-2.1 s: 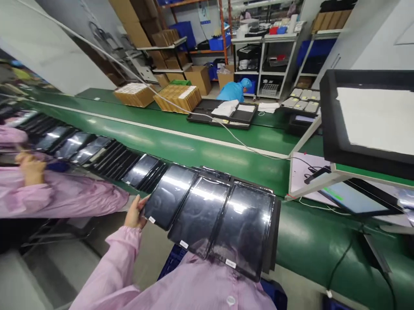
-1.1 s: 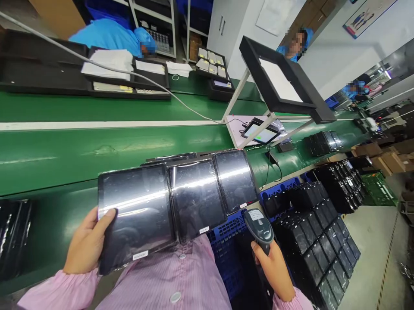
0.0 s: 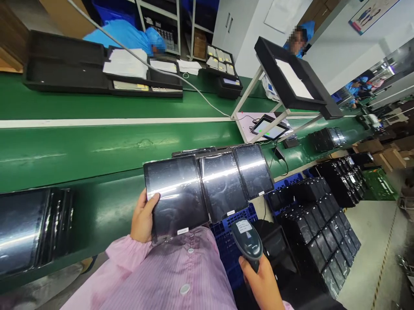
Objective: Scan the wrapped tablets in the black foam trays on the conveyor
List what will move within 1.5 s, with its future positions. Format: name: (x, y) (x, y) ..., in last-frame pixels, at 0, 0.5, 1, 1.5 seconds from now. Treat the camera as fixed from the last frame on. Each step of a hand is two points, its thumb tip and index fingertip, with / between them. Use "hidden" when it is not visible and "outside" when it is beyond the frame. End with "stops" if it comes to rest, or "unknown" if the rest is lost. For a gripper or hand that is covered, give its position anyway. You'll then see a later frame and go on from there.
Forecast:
right hand: (242, 255)/(244, 257) (238, 255)/(240, 264) (236, 256)/(237, 259) (233, 260)/(235, 263)

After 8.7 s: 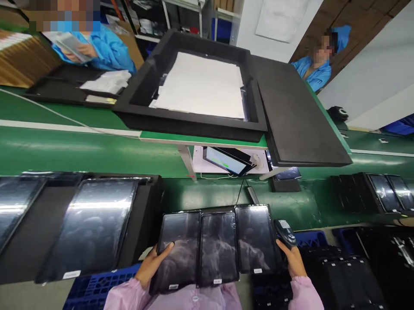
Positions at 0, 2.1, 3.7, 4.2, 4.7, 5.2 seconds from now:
handheld barcode scanner: (285, 234) (260, 226) hidden outside outside outside
black foam tray with three wrapped tablets: (219, 247) (214, 227) (199, 217) stops
black foam tray with wrapped tablets: (49, 228) (49, 228) (49, 228) (91, 223) (89, 226) (87, 228)
left hand: (172, 244)/(172, 242) (177, 235)/(173, 236) outside outside outside outside
right hand: (277, 240)/(276, 235) (257, 234)/(257, 233) unknown

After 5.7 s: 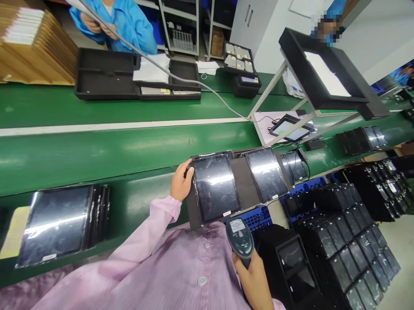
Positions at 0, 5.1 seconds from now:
black foam tray with wrapped tablets: (242, 183) (296, 170)
left hand: (192, 168)/(192, 160) (288, 175)/(272, 170)

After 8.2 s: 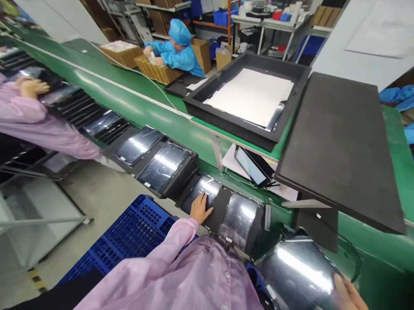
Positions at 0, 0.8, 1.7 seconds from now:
single wrapped tablet: (303, 276) (220, 211) (219, 211)
left hand: (211, 207)/(207, 195) (200, 195)/(187, 185) (212, 214)/(216, 200)
right hand: (330, 275)/(336, 275) (235, 190)/(236, 194) unknown

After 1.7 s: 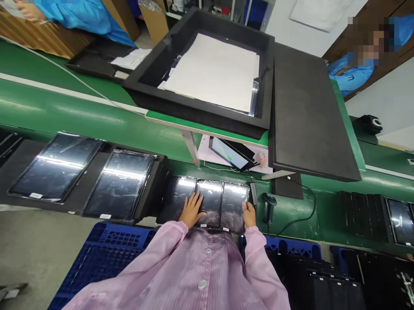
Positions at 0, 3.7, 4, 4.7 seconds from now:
handheld barcode scanner: (269, 207) outside (34, 260) (32, 256)
single wrapped tablet: (210, 204) (201, 203) stops
left hand: (204, 210)/(203, 196) (47, 254)/(68, 242) outside outside/(5, 198)

